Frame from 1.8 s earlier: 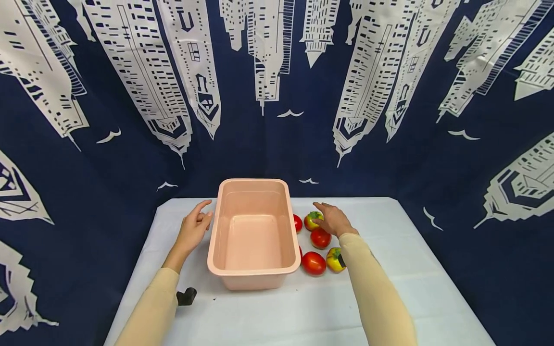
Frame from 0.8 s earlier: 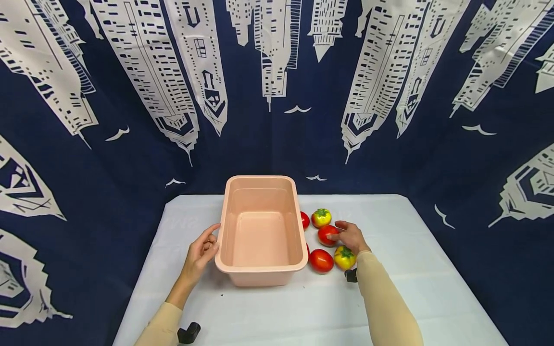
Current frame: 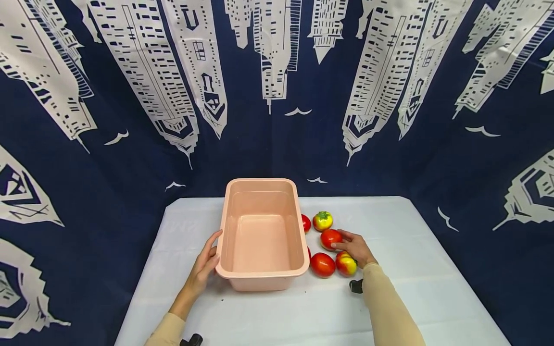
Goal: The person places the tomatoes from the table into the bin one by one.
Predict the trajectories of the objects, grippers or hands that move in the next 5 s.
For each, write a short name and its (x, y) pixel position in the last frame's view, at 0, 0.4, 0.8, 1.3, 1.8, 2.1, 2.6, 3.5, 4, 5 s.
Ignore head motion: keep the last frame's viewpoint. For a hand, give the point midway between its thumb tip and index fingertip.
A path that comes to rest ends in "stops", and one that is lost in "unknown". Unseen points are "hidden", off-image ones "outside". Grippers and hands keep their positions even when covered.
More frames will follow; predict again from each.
red tomato with yellow top: (331, 239) (329, 234) (325, 225) (318, 214) (311, 198) (301, 193) (286, 194) (279, 198) (252, 268) (252, 268)
right hand: (340, 237) (338, 230) (334, 222) (328, 210) (321, 194) (312, 190) (296, 191) (287, 194) (293, 192) (327, 211)

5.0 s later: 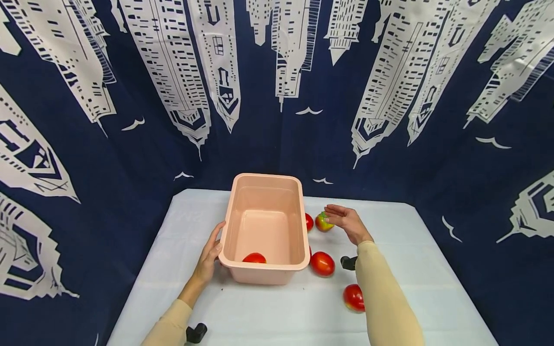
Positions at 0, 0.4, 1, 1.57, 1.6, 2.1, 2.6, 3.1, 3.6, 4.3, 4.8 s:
large red and yellow tomato: (354, 298) (354, 298) (354, 298) (354, 298) (354, 298) (354, 298) (348, 295) (348, 291) (350, 270) (335, 238) (316, 219)
right hand: (332, 211) (331, 225) (336, 239) (357, 263) (358, 265) (363, 284) (365, 294) (362, 289) (365, 271) (351, 236) (331, 216)

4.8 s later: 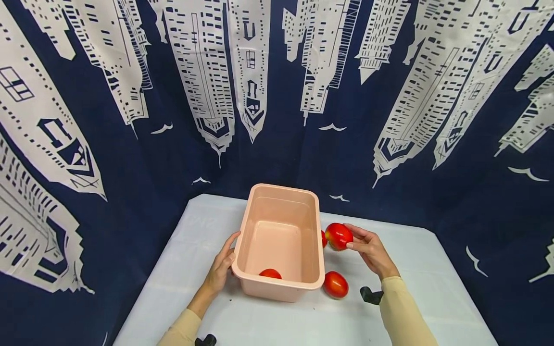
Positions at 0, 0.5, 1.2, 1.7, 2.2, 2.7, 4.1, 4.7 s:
large red and yellow tomato: (338, 236) (324, 226) (300, 217) (295, 215) (295, 207) (258, 258) stops
right hand: (350, 234) (335, 223) (309, 215) (303, 211) (301, 205) (296, 203) (338, 221) (355, 228)

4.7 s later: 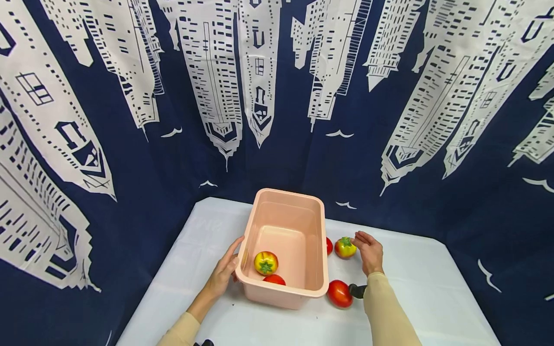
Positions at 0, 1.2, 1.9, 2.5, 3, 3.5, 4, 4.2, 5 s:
red and yellow tomato with green stem: (345, 248) (345, 247) (345, 232) (347, 220) (336, 207) (310, 193) (285, 197) (279, 202) (263, 242)
right hand: (361, 235) (358, 246) (360, 232) (361, 219) (349, 205) (324, 192) (299, 196) (292, 201) (295, 207)

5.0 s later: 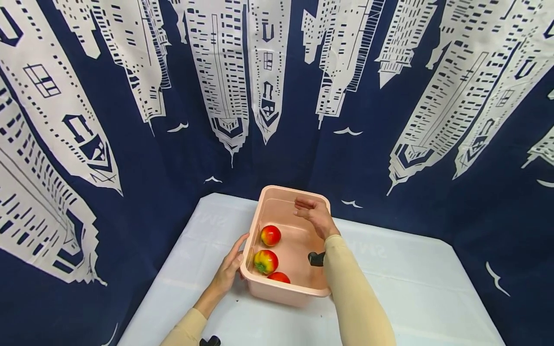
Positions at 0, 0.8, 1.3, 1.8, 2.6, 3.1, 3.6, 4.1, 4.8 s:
small red and yellow tomato: (335, 244) (335, 244) (335, 244) (335, 244) (336, 241) (335, 241) (341, 234) (344, 221) (338, 203)
right hand: (301, 205) (321, 197) (353, 205) (342, 228) (341, 239) (342, 244) (349, 236) (354, 222) (349, 204)

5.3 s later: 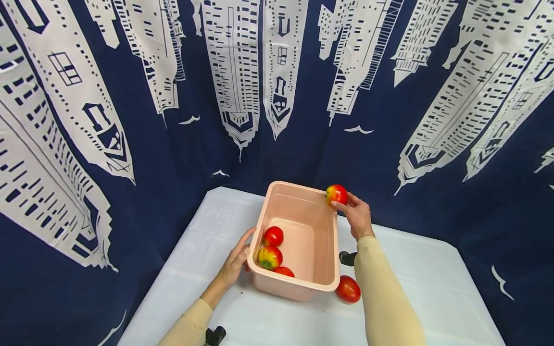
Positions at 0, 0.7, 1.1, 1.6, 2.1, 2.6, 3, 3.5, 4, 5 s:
small red and yellow tomato: (337, 196) (322, 190) (307, 193) (279, 219) stops
right hand: (347, 197) (331, 191) (315, 193) (320, 191) (334, 193) (350, 195) (357, 213) (343, 239) (336, 263) (343, 251)

